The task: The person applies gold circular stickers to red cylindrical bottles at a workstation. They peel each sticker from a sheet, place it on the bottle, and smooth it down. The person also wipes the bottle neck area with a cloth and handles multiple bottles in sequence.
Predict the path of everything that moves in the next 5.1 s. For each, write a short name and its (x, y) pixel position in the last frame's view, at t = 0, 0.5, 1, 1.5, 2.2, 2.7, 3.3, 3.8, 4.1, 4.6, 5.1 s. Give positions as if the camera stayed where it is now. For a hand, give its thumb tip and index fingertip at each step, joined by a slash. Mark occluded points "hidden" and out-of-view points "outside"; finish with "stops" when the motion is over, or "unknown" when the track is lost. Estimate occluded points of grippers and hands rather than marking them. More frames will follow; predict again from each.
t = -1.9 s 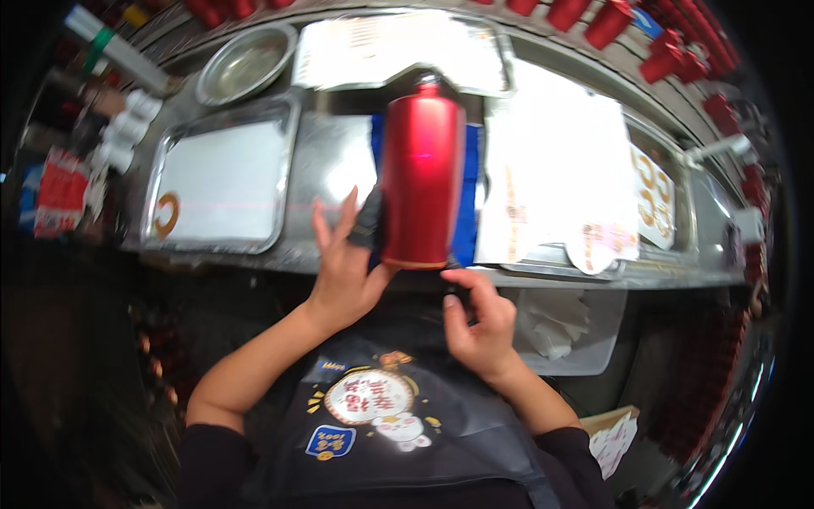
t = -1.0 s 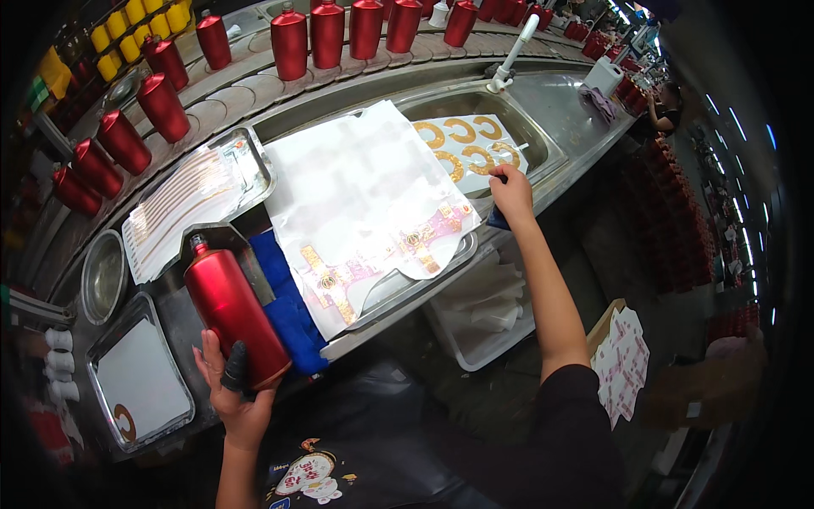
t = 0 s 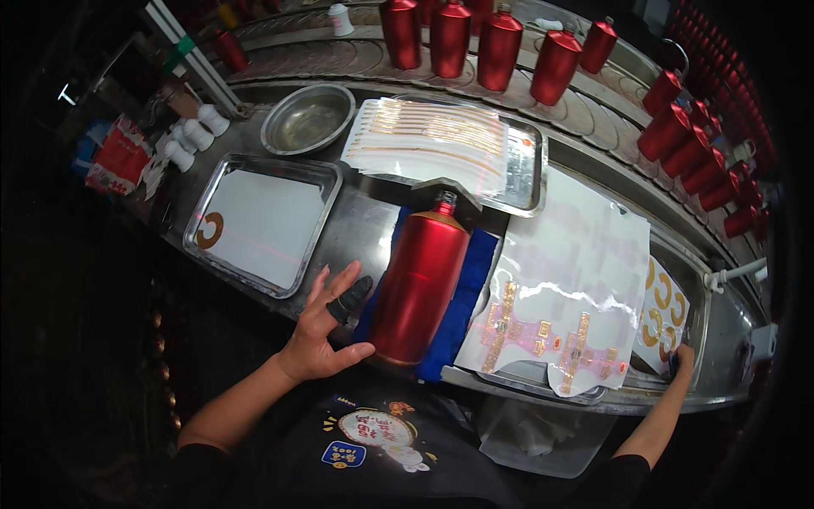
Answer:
sheet of gold C-shaped decals: (663, 312) (669, 316) (736, 263) (578, 236) stops
translucent gold-lettered label decal: (585, 358) (585, 358) (585, 358) (585, 358) (595, 359) (613, 352) (647, 348) (649, 321) (468, 370) (414, 328) (459, 369)
dark blue squeegee: (673, 365) (696, 363) hidden (646, 354) (598, 406) (620, 395) (654, 360) (659, 368) (592, 411) (510, 356) (565, 393)
left hand: (372, 350)/(369, 287) (363, 319)/(360, 254) (355, 307)/(355, 246) (344, 307)/(341, 248) unknown
right hand: (669, 342)/(673, 341) (711, 335)/(710, 336) unknown

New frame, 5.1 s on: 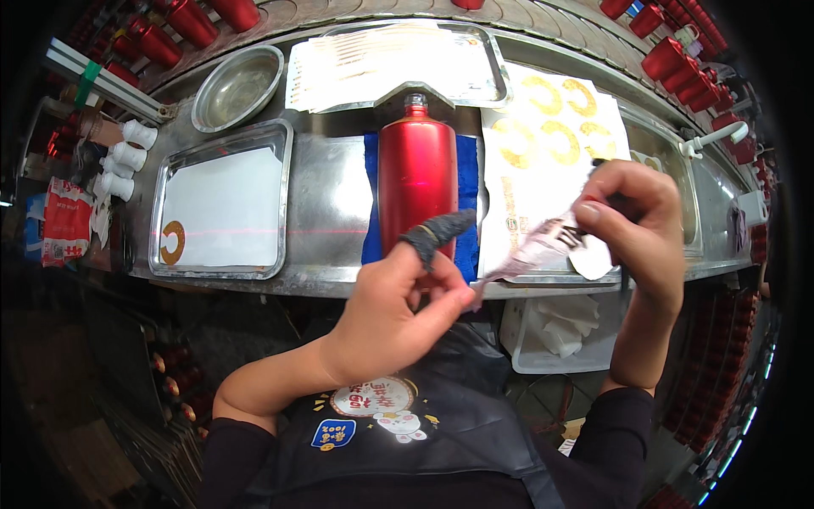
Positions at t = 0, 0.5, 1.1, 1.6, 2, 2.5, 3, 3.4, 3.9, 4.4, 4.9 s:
translucent gold-lettered label decal: (534, 252) (433, 219) (433, 215) (432, 218) (434, 217) (433, 213) (430, 211) stops
dark blue squeegee: (622, 261) (517, 218) (515, 213) (502, 207) (493, 205) (491, 203) (490, 203) (491, 203) (491, 204) (490, 203) (515, 317)
left hand: (456, 298)/(454, 219) (379, 253)/(365, 227) (380, 242)/(367, 220) (420, 265)/(365, 177) (415, 260)/(362, 179) (389, 238)/(357, 184) (408, 256)/(368, 183) (408, 258)/(367, 181) (408, 255)/(362, 181) (407, 255)/(363, 183) (409, 258)/(368, 183)
right hand: (571, 207)/(578, 210) (443, 159)/(451, 155) (443, 150)/(450, 148) (435, 152)/(439, 148) (432, 153)/(436, 145) (427, 150)/(431, 144) (425, 146)/(430, 140) (420, 147)/(430, 139) (422, 145)/(430, 135) (422, 145)/(430, 137) (471, 281)/(474, 248)

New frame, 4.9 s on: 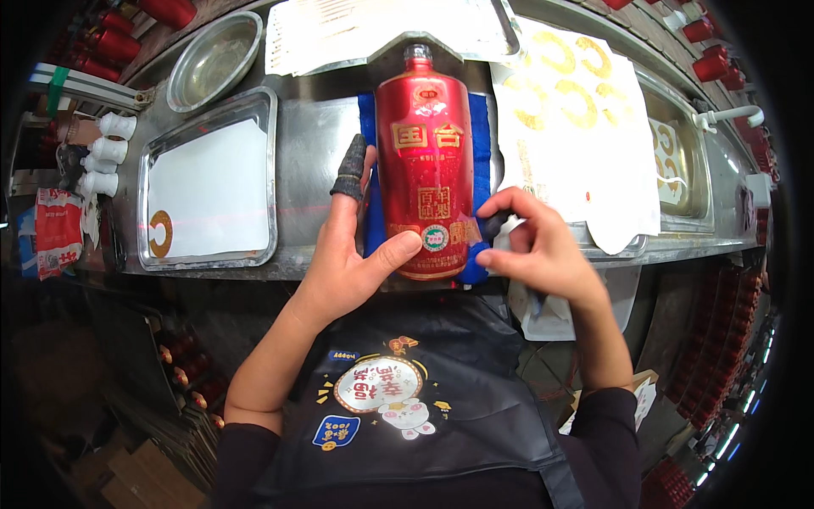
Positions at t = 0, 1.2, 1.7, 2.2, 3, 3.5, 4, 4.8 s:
translucent gold-lettered label decal: (431, 177) (432, 179) (433, 180) (436, 183) (438, 190) stops
dark blue squeegee: (534, 299) hidden hidden hidden hidden hidden (515, 176) (500, 191)
left hand: (417, 238)/(364, 152) (415, 214)/(369, 140) (409, 150)/(378, 110) (422, 152)/(380, 94) (431, 112)/(405, 81) (416, 99)/(400, 85) (433, 136)/(395, 84) (446, 157)/(396, 107)
right hand: (486, 259)/(488, 221) (488, 210)/(491, 167) (446, 195)/(442, 118) (439, 189)/(426, 119) (457, 134)/(473, 100) (458, 104)/(464, 88) (454, 100)/(464, 82) (452, 110)/(462, 102)

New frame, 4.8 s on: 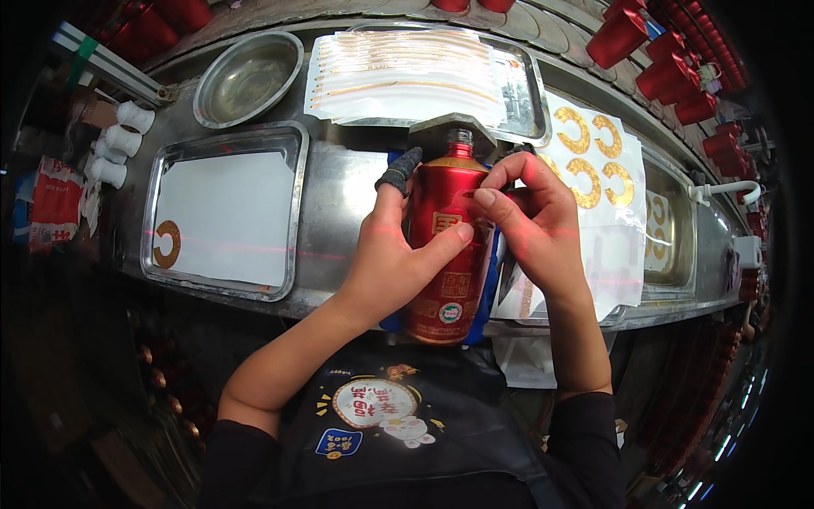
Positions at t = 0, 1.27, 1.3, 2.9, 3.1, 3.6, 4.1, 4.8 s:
left hand: (464, 232)/(424, 173) (440, 316)/(429, 210) (440, 317)/(431, 212) (439, 321)/(450, 232) unknown
right hand: (478, 193)/(488, 187) (465, 295)/(472, 215) (465, 296)/(471, 215) (455, 294)/(461, 212) (458, 282)/(464, 198) (470, 270)/(490, 180) (472, 294)/(480, 215) (464, 314)/(472, 233)

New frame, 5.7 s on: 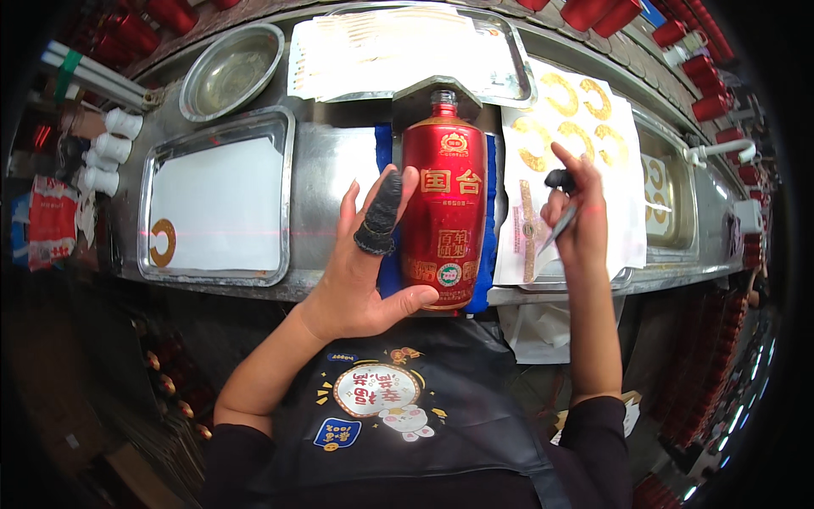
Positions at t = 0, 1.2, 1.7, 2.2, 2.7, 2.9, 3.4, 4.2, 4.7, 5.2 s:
red bottle: (444, 207) (446, 206) (445, 209) (445, 207) (442, 209) (441, 205) (421, 204) (438, 204) (441, 206) (449, 202)
translucent gold-lettered label decal: (450, 215) (455, 218) (455, 219) (456, 213) (450, 209) (448, 209) (410, 204) (445, 204) (469, 214) (476, 211)
dark blue squeegee: (560, 225) (501, 164) (493, 146) (463, 175) (481, 223) (477, 321) (481, 268) (507, 257) (502, 285) (521, 281)
left hand: (434, 296)/(407, 182) (444, 304)/(392, 179) (428, 249)/(420, 205) (385, 247)/(382, 212) (415, 320)/(393, 210) (434, 312)/(409, 200) (430, 304)/(387, 192) (436, 290)/(399, 200) (447, 289)/(404, 207) (455, 319)/(453, 277)
right hand: (576, 157)/(550, 142) (501, 161)/(507, 134) (495, 150)/(493, 120) (455, 181)/(450, 155) (487, 262)/(470, 250) (459, 328)/(478, 301) (481, 261)/(495, 249) (500, 251)/(515, 248) (469, 288)/(489, 273) (509, 282)/(526, 272)

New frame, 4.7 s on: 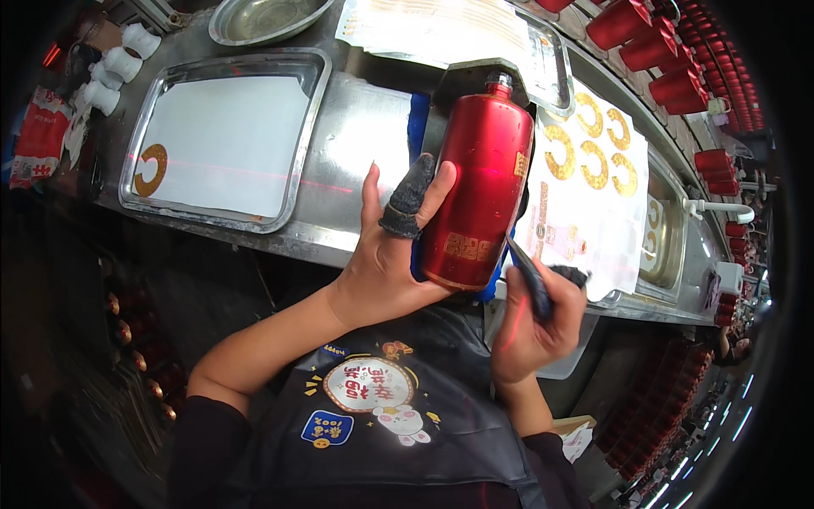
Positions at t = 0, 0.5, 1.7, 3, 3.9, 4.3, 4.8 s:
red bottle: (477, 187) (480, 187) (478, 178) (466, 184) (481, 180) (503, 179) (468, 230)
translucent gold-lettered label decal: (504, 201) (506, 201) (500, 187) (465, 186) (465, 180) (497, 177) (477, 232)
dark blue squeegee: (529, 279) (539, 279) (492, 299) (546, 162) (547, 241) (586, 240) hidden
left hand: (459, 275)/(444, 177) (462, 308)/(471, 263) (459, 267)/(474, 198) (451, 289)/(460, 181) (456, 275)/(439, 164) (527, 80)/(496, 86) (433, 94)/(418, 92)
right hand: (491, 276)/(522, 263) (527, 279)/(545, 272) (495, 294)/(501, 293) (529, 179)/(547, 170) (540, 239)/(545, 239) (574, 221)/(579, 191) (475, 333)/(500, 216)

